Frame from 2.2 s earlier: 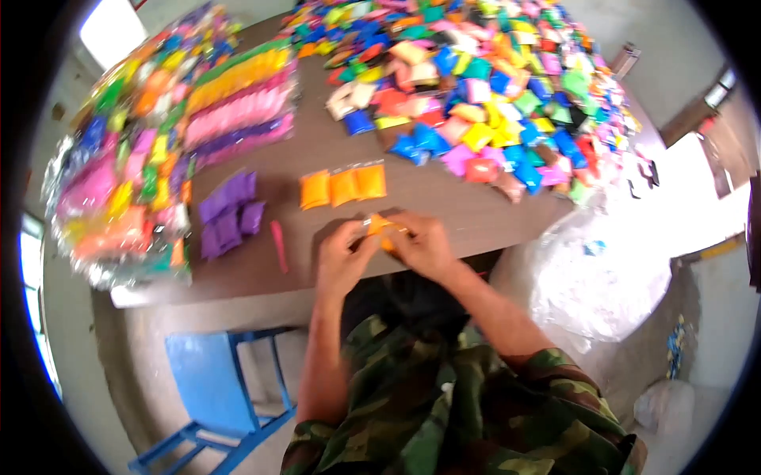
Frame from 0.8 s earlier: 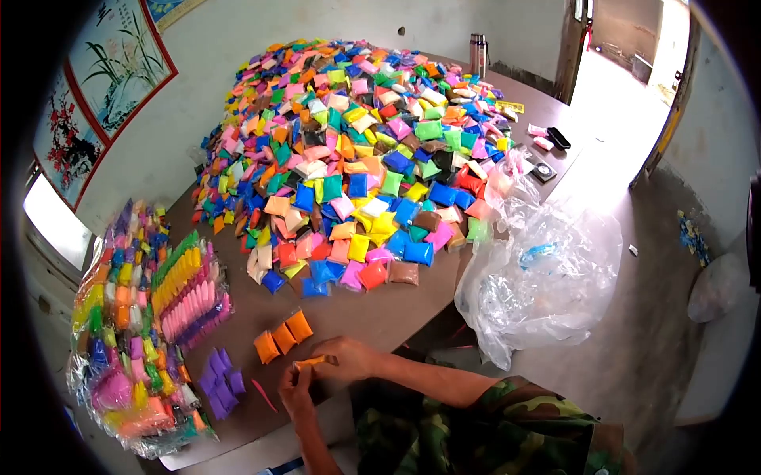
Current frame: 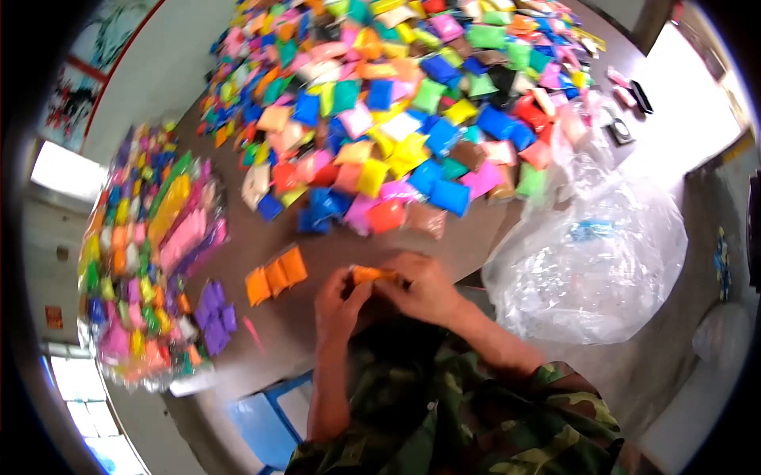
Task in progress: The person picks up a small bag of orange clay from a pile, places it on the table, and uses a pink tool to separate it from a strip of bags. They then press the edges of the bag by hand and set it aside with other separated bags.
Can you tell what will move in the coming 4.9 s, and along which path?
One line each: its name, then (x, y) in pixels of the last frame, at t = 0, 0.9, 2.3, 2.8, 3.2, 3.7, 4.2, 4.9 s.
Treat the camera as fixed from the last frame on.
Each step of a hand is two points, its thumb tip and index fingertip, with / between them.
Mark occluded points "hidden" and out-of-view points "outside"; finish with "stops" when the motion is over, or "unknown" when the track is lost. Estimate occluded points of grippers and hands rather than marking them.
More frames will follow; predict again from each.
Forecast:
left hand: (366, 283)/(361, 271) (368, 287)/(363, 277) (357, 286)/(356, 279) (362, 287)/(360, 280) (358, 280)/(359, 273) (272, 334)/(267, 329) (254, 335)/(249, 333) (252, 342)/(253, 342)
right hand: (380, 283)/(380, 270) (381, 281)/(379, 272) (375, 289)/(371, 277) (375, 287)/(373, 272) (371, 288)/(370, 271) (372, 287)/(366, 271) (376, 303)/(362, 281) (381, 313)/(368, 290)

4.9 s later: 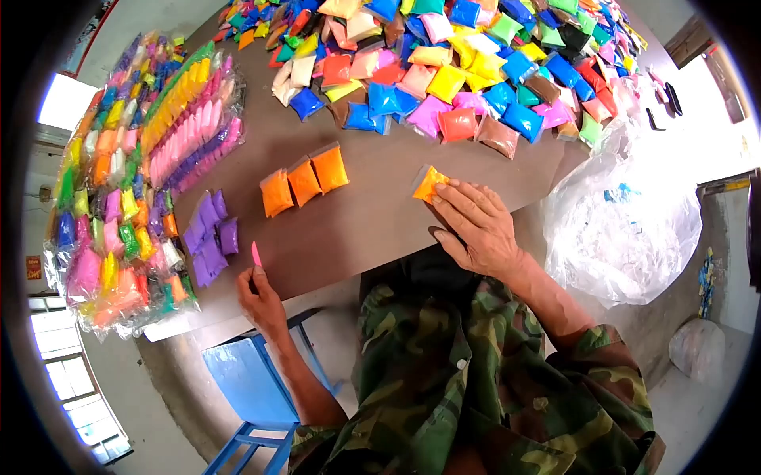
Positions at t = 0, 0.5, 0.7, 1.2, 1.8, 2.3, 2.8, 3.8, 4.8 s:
pink plastic clay tool: (257, 260) (249, 257) (250, 268) (356, 223) (420, 196) (408, 176) (424, 162) (413, 179) (412, 196)
left hand: (257, 268)/(257, 270) (247, 266)/(247, 267) (250, 277)/(255, 277) (355, 236)/(352, 229) (409, 203)/(406, 204) (397, 182)/(392, 187) (420, 166)/(412, 169) (411, 185)/(404, 190) (407, 203)/(399, 209)
right hand: (442, 232)/(436, 199) (442, 230)/(438, 196) (442, 231)/(439, 195) (438, 217)/(433, 192) (441, 209)/(438, 196) unknown

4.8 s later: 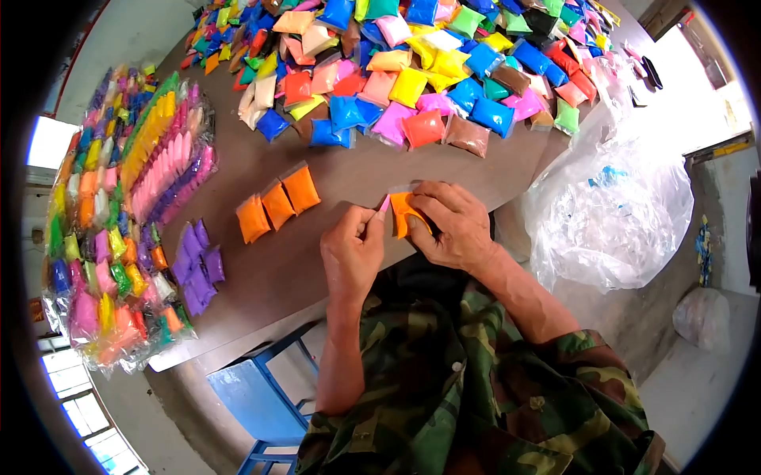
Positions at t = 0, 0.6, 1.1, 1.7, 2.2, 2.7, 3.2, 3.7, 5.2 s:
small orange clay bag: (404, 213) (399, 211) (398, 211) (396, 210) (394, 211) stops
pink plastic clay tool: (383, 209) (379, 217) (387, 223) (378, 221) (379, 223) (388, 225) (388, 216) (387, 212) (357, 217)
left hand: (379, 216)/(371, 223) (377, 228)/(371, 234) (381, 230)/(374, 236) (373, 231)/(369, 236) (375, 230)/(368, 238) (381, 233)/(375, 240) (384, 227)/(377, 233) (384, 221)/(379, 230) (355, 226)/(351, 238)

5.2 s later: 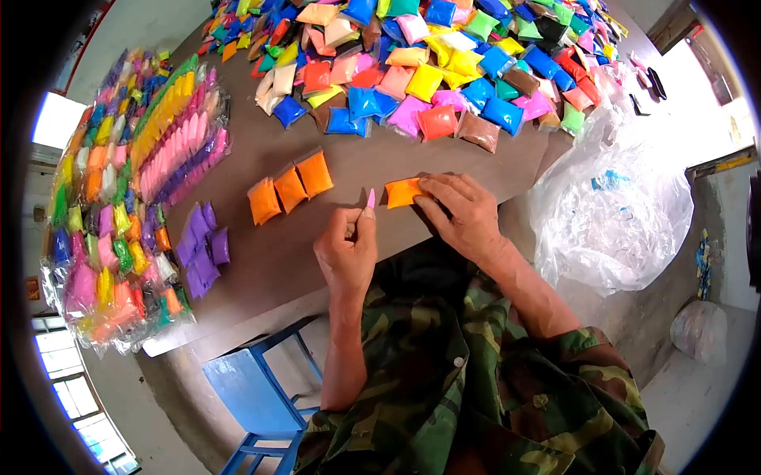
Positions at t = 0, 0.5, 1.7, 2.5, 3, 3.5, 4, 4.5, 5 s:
small orange clay bag: (405, 191) (402, 207) (403, 204) (401, 203) (399, 203) (397, 204) (401, 201) (397, 201) (392, 206)
pink plastic clay tool: (370, 202) (375, 210) (388, 185) (385, 210) (386, 212) (379, 214) (375, 209) (383, 207) (372, 207)
left hand: (367, 210)/(363, 222) (373, 221)/(367, 225) (381, 193)/(378, 194) (381, 219)/(378, 219) (380, 220)/(377, 221) (377, 225)/(372, 225) (373, 218)/(367, 220) (377, 216)/(371, 219) (369, 217)/(367, 221)
right hand: (421, 200)/(423, 185) (419, 193)/(415, 180) (413, 219)/(412, 206) (412, 217)/(411, 206) (413, 215)/(412, 204) (410, 217)/(412, 205) (403, 234)/(401, 219) (405, 216)/(400, 199) (405, 208)/(405, 197)

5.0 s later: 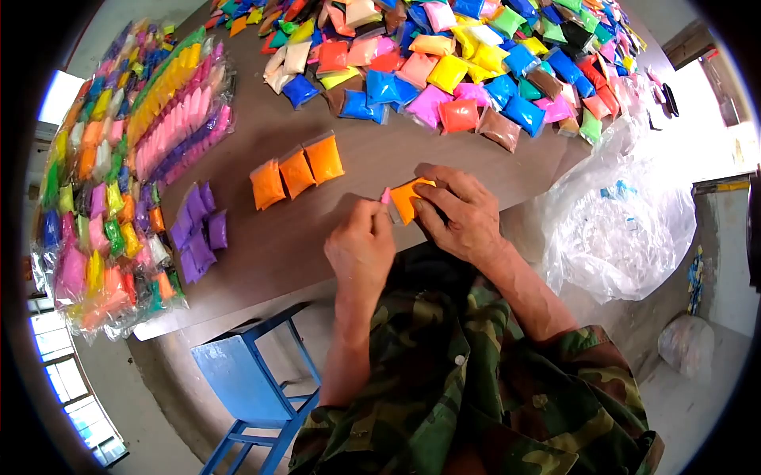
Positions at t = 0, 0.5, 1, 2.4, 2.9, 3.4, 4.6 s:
small orange clay bag: (408, 199) (411, 199) (409, 198) (312, 163) (303, 165) (298, 163) (311, 155)
pink plastic clay tool: (385, 198) (387, 204) (380, 206) (264, 246) stops
left hand: (381, 209)/(379, 213) (383, 213)/(379, 218) (378, 217)/(373, 220) (269, 255)/(264, 257) (265, 256)/(260, 258) (268, 256)/(262, 256) (268, 254)/(265, 253)
right hand: (421, 202)/(423, 191) (419, 204)/(423, 188) (418, 202)/(427, 188) (310, 179)/(319, 152) (281, 177)/(296, 158) (282, 188)/(280, 167) (356, 181)/(350, 163)

